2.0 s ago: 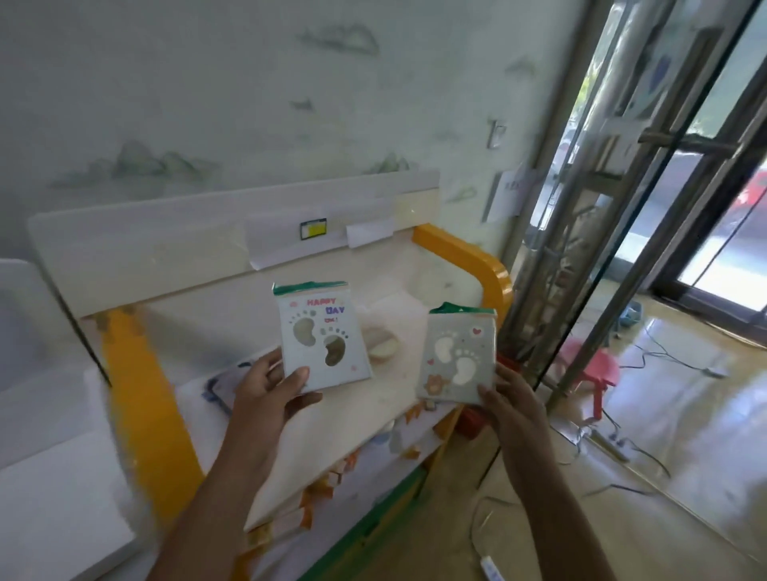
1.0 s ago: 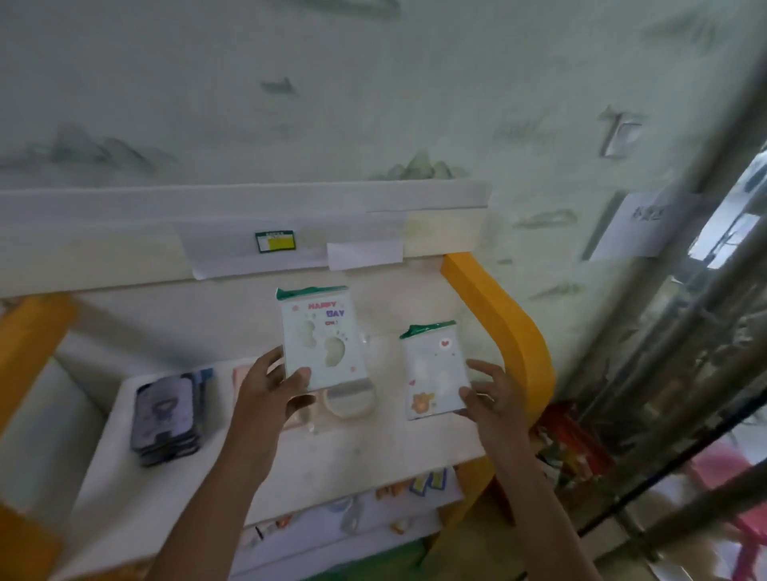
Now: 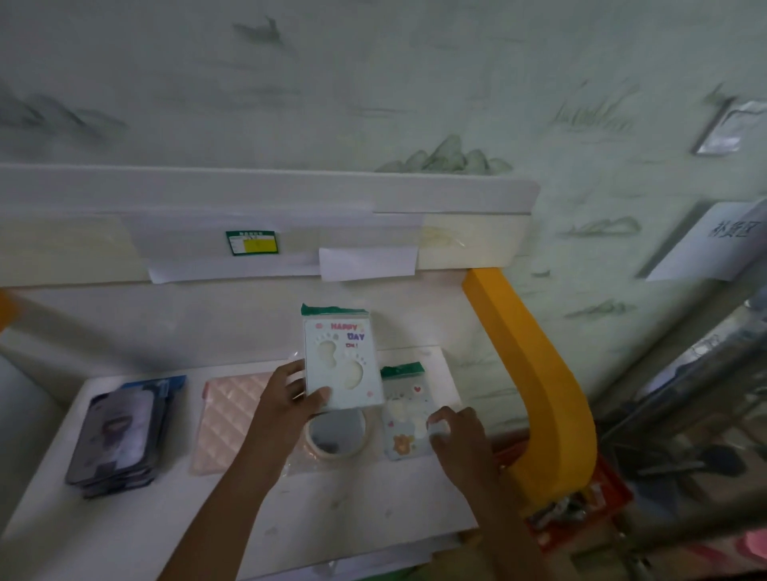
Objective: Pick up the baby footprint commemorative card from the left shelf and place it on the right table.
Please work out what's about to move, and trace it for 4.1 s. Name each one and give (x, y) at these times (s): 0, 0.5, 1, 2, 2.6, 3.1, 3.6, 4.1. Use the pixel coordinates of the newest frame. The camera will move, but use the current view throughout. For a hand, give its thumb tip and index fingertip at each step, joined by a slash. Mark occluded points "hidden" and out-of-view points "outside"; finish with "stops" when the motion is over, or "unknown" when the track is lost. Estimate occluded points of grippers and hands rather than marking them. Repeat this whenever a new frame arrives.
Happy Day footprint card: (342, 358) (391, 392) (408, 406) (409, 403) (409, 403) hidden hidden hidden
footprint card with bear and heart: (407, 411) (427, 425) hidden hidden hidden hidden hidden hidden
left hand: (327, 395)/(311, 368) (378, 420)/(358, 385) (408, 438)/(398, 396) (200, 544)/(175, 498) outside unknown
right hand: (435, 434)/(434, 423) (445, 388)/(453, 372) (441, 388)/(448, 374) (332, 486)/(335, 447) outside outside outside outside

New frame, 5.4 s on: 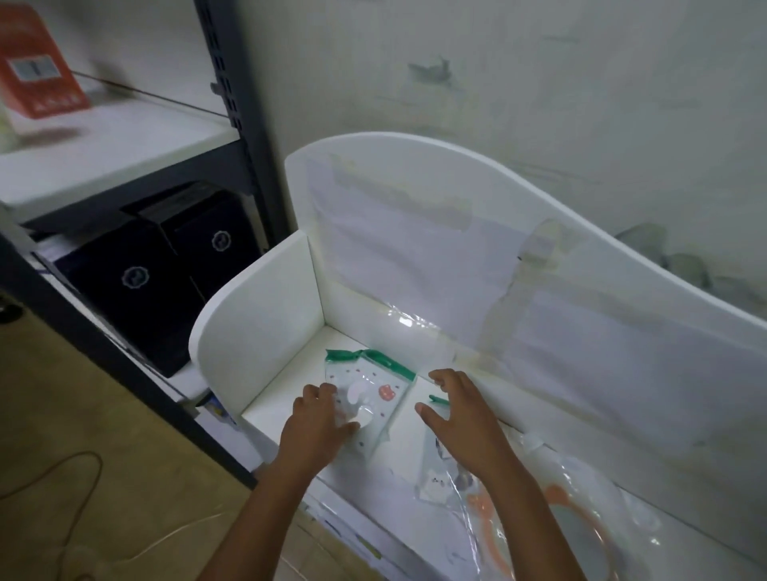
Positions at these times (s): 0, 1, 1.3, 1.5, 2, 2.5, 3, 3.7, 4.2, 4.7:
dotted footprint card with red bear: (374, 401) (287, 382) (282, 386) (281, 387) (306, 390) (410, 455) outside hidden hidden hidden
dotted footprint card with red bear: (339, 371) (339, 371) (355, 398) (363, 405) (395, 427) (588, 580) hidden hidden hidden hidden
left hand: (359, 420)/(336, 390) (268, 403)/(263, 392) (261, 407)/(258, 393) (258, 409)/(256, 394) (283, 419)/(280, 398) (374, 535)/(382, 481) outside unknown
right hand: (420, 403)/(429, 376) (336, 414)/(377, 401) (328, 425)/(383, 410) (337, 431)/(395, 417) (413, 460)/(413, 440) outside unknown

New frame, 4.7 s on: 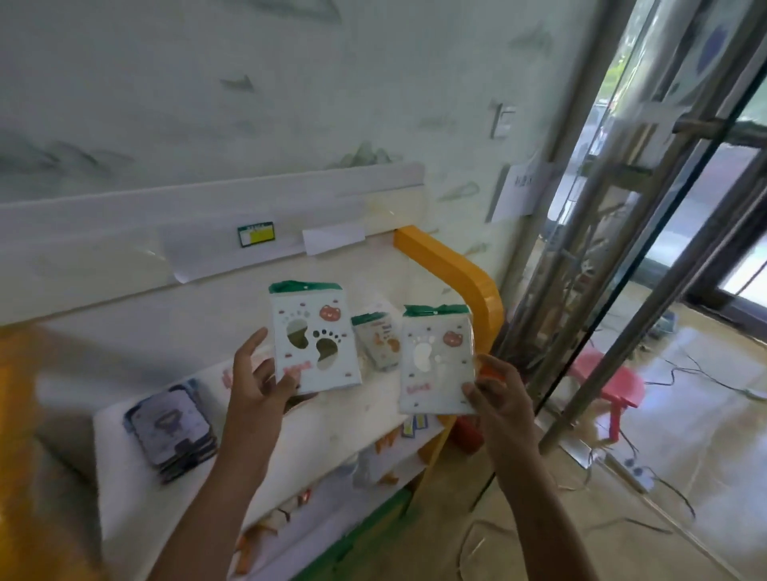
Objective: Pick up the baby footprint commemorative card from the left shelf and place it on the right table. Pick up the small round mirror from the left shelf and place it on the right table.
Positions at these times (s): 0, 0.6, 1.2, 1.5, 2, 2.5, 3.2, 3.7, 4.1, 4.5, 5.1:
dotted footprint card with red bear: (314, 338) (330, 328) (327, 317) (323, 324) (352, 332) (381, 336) (381, 330) (381, 330) hidden hidden hidden
dotted footprint card with red bear: (436, 359) (418, 327) (387, 326) (386, 331) (395, 327) hidden hidden hidden hidden hidden hidden
left hand: (299, 370)/(272, 333) (332, 343)/(314, 319) (327, 327)/(313, 306) (327, 336)/(312, 314) (359, 342)/(347, 321) (390, 339)/(376, 327) (330, 362)/(313, 352) (151, 557)/(116, 542) outside unknown
right hand: (466, 381)/(475, 357) (442, 340)/(438, 331) (407, 333)/(402, 326) (405, 339)/(401, 334) (414, 321)/(412, 312) (421, 317)/(420, 309) (368, 336)/(362, 320) (246, 447)/(235, 418) outside outside outside

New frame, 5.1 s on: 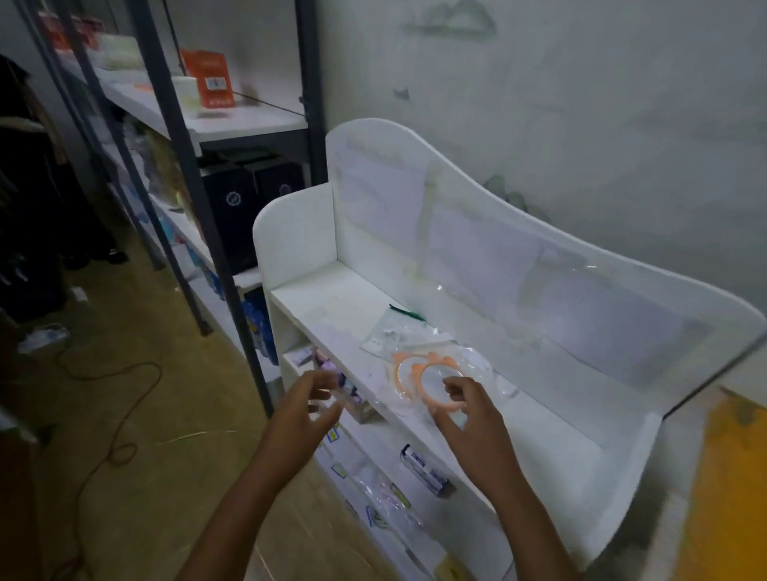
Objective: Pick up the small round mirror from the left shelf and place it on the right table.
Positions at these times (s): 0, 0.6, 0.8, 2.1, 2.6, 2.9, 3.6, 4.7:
orange round mirror in plastic bag: (441, 385) (441, 385) (441, 385) (383, 347) (361, 348) (344, 349) (366, 344) outside
left hand: (340, 403)/(337, 379) (397, 376)/(398, 359) (415, 381)/(407, 365) (362, 339)/(363, 324) (345, 349)/(343, 327) (326, 349)/(327, 330) (345, 344)/(351, 327) outside
right hand: (433, 407)/(443, 384) (468, 396)/(482, 380) (472, 398)/(486, 382) (464, 405)/(486, 406) (426, 406)/(471, 421) (440, 416)/(449, 430) (466, 414)/(482, 419) unknown

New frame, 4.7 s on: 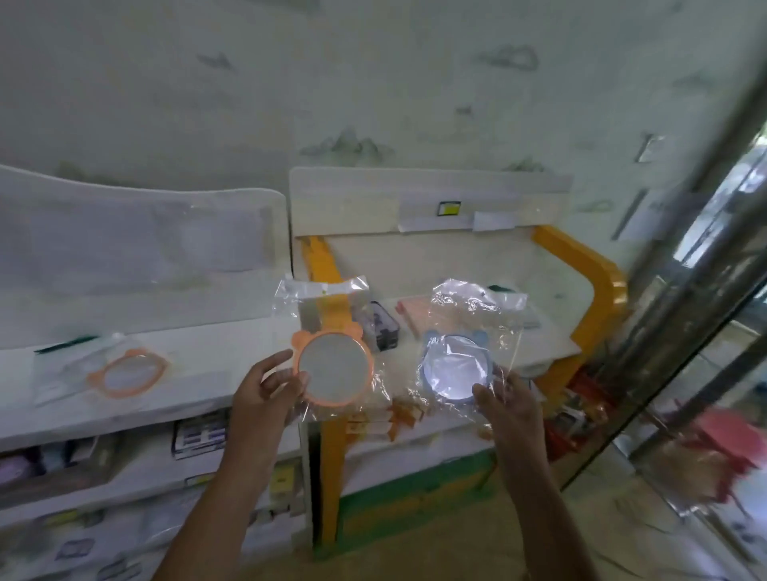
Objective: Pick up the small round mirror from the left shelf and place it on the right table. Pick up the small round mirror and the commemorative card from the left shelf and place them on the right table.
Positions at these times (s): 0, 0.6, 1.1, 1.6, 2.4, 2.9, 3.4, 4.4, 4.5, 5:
orange round mirror in plastic bag: (333, 367) (452, 319) (450, 292) (436, 284) (458, 289) (480, 312) (478, 315) (478, 315) (478, 315) hidden
blue round mirror in plastic bag: (457, 367) (564, 336) (536, 298) (496, 297) (487, 309) hidden hidden hidden hidden hidden
left hand: (304, 374)/(294, 352) (436, 317)/(427, 301) (438, 284)/(432, 275) (427, 280)/(420, 276) (457, 287)/(446, 282) (475, 308)/(465, 300) (471, 312)/(457, 301) (329, 478)/(303, 463) (300, 500)/(273, 486) (166, 486)/(131, 477)
right hand: (477, 388)/(482, 368) (576, 358)/(585, 345) (548, 311)/(555, 303) (503, 306)/(511, 291) (509, 304)/(508, 295) (523, 302)/(527, 287) (517, 301)/(514, 289) (387, 399)/(371, 373) (363, 411)/(348, 384) (237, 404)/(222, 383)

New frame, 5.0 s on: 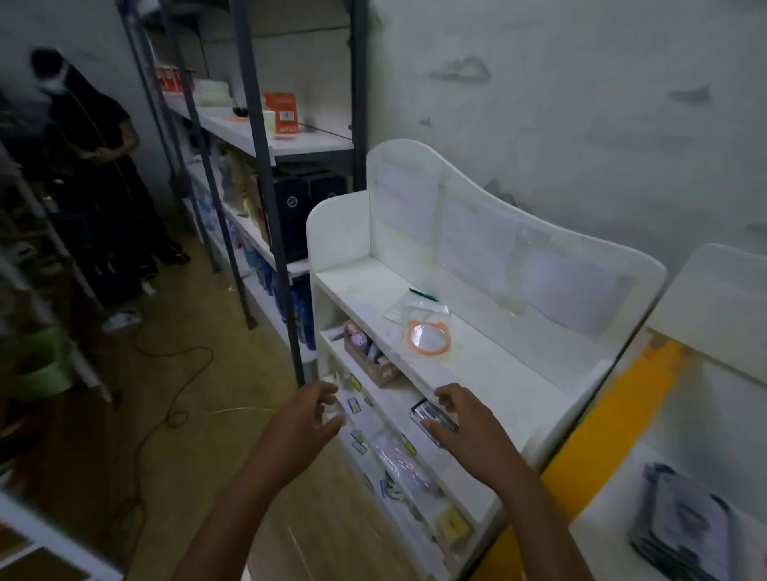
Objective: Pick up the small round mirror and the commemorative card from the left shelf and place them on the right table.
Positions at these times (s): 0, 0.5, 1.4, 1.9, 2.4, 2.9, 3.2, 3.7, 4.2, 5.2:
orange round mirror in plastic bag: (428, 338) (428, 338) (428, 338) (431, 336) (401, 309) (355, 277) (340, 277) (339, 273) (366, 276) (440, 357)
pale footprint card with green top: (413, 307) (413, 307) (413, 307) (413, 307) (413, 307) (413, 307) (411, 308) (413, 314) (424, 318) (562, 480)
left hand: (344, 417)/(340, 391) (359, 349)/(356, 332) (404, 331)/(401, 318) (416, 328)/(402, 315) (386, 300)/(391, 297) (338, 276)/(341, 271) (323, 274)/(325, 270) (324, 268)/(326, 264) (352, 270)/(355, 264) (408, 346)/(420, 327)
right hand: (425, 420)/(434, 394) (418, 356)/(428, 342) (447, 335)/(460, 328) (455, 331)/(466, 324) (439, 320)/(449, 315) (402, 310)/(421, 314) (386, 307)/(416, 312) (395, 312)/(417, 317) (417, 321)/(424, 313) (528, 520)/(558, 508)

